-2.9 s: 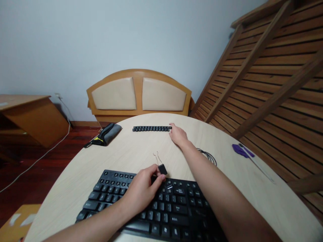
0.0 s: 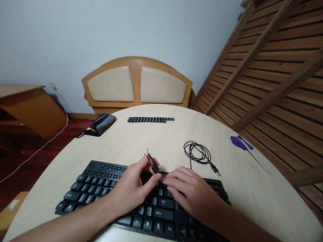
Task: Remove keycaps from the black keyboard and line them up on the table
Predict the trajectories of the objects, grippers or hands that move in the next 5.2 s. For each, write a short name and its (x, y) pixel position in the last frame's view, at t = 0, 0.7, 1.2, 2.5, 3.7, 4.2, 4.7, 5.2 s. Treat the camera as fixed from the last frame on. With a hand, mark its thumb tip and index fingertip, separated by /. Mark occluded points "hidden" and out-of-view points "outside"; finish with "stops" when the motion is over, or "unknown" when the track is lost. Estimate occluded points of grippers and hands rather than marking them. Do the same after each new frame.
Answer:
left hand: (159, 173)/(159, 168) (157, 167)/(156, 169) (159, 173)/(158, 172) (158, 173)/(162, 175) (158, 171)/(152, 182) stops

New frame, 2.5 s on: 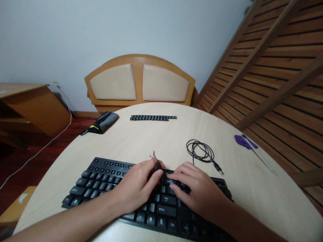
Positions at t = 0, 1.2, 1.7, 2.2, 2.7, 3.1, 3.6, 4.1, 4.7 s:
wire keycap puller with black handle: (157, 167) (154, 166) (153, 166) (154, 165) (155, 165) (155, 165) (154, 165) (150, 160) (150, 160)
wide black keycap: hidden hidden hidden hidden hidden hidden hidden (166, 178) (170, 173)
left hand: (161, 170)/(165, 173) (161, 168)/(155, 180) (161, 167)/(156, 181) (160, 167)/(155, 181) (160, 168)/(156, 182) (160, 167)/(155, 182) (160, 167)/(155, 182) (158, 161)/(156, 178) (158, 160)/(156, 176)
right hand: (173, 184)/(167, 180) (172, 185)/(167, 179) (173, 185)/(167, 180) (172, 184)/(167, 180) (172, 185)/(168, 181) (173, 184)/(169, 181) (172, 183)/(170, 182) (175, 179)/(170, 177) (176, 175)/(172, 173)

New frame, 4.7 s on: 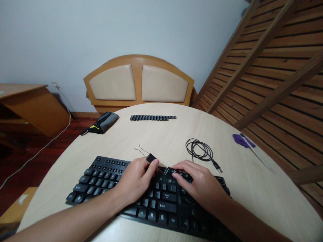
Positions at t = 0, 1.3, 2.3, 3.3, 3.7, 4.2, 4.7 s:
wire keycap puller with black handle: (151, 159) (154, 161) (154, 161) (154, 161) (154, 161) (155, 162) (155, 165)
black wired keyboard: (152, 192) (152, 192) (152, 192) (152, 192) (152, 192) (149, 193) (137, 195)
wide black keycap: (170, 171) (175, 114) (172, 118) stops
left hand: (159, 159)/(157, 175) (160, 161)/(156, 176) (160, 162)/(156, 177) (160, 163)/(155, 177) (161, 163)/(155, 176) (162, 164)/(157, 176) (161, 167)/(156, 177)
right hand: (176, 173)/(173, 172) (176, 114)/(177, 114) (174, 119)/(172, 118) (174, 120)/(171, 117) (179, 115)/(174, 111) (187, 201)/(176, 174) (169, 197)/(166, 179)

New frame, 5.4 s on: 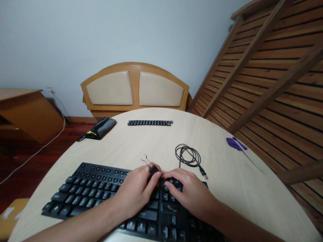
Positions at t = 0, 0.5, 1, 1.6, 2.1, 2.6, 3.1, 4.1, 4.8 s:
wire keycap puller with black handle: (154, 170) (154, 169) (152, 168) (154, 169) (153, 170) (154, 174) (151, 170) (148, 164) (152, 168)
small black keycap: hidden hidden (165, 186) (165, 186) (165, 186) (165, 185) (166, 184) (168, 178) (181, 147)
left hand: (160, 172)/(161, 180) (161, 171)/(164, 179) (160, 170)/(161, 179) (162, 172)/(164, 180) (161, 172)/(164, 176) (163, 173)/(159, 194) (160, 167)/(162, 182) (157, 163)/(159, 172) (160, 167)/(163, 173)
right hand: (167, 182)/(161, 179) (171, 190)/(165, 184) (171, 189)/(166, 183) (170, 189)/(166, 185) (169, 190)/(164, 184) (167, 189)/(164, 185) (168, 187)/(165, 187) (171, 179)/(168, 178) (182, 148)/(180, 145)

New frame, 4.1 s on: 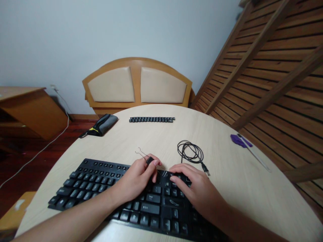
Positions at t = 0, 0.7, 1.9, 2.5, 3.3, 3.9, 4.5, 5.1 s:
wire keycap puller with black handle: (150, 161) (154, 165) (154, 165) (153, 165) (154, 164) (155, 165) (151, 164) (152, 167)
black wired keyboard: (138, 195) (138, 195) (138, 195) (138, 195) (138, 195) (138, 195) (131, 194) (133, 191)
small black keycap: (170, 175) (184, 144) (176, 121) stops
left hand: (159, 160)/(161, 168) (161, 164)/(165, 170) (162, 163)/(166, 171) (162, 162)/(164, 172) (162, 162)/(165, 172) (162, 165)/(162, 177) (158, 165)/(157, 178) (159, 167)/(162, 172)
right hand: (173, 176)/(170, 175) (185, 144)/(183, 142) (178, 122)/(177, 120) (176, 122)/(175, 120) (176, 123)/(176, 118) (179, 156)/(177, 147) (168, 195)/(166, 174) (171, 192)/(167, 174)

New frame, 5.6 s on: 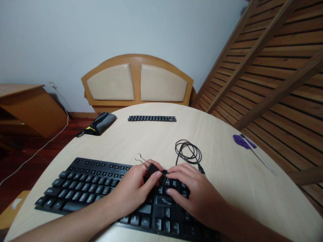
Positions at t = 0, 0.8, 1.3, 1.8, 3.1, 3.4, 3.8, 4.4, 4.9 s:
small black keycap: (167, 184) (167, 184) hidden hidden (166, 181) (174, 169) (185, 156) (187, 142) (184, 123)
left hand: (160, 172)/(163, 175) (157, 170)/(158, 169) (162, 177)/(164, 177) (160, 172)/(159, 177) (161, 167)/(161, 181) stops
right hand: (170, 191)/(165, 180) (172, 186)/(166, 181) (171, 186)/(165, 181) (170, 187)/(165, 181) (170, 183)/(166, 181) (177, 170)/(174, 167) (187, 157)/(184, 153) (189, 144)/(186, 140) (184, 125)/(183, 124)

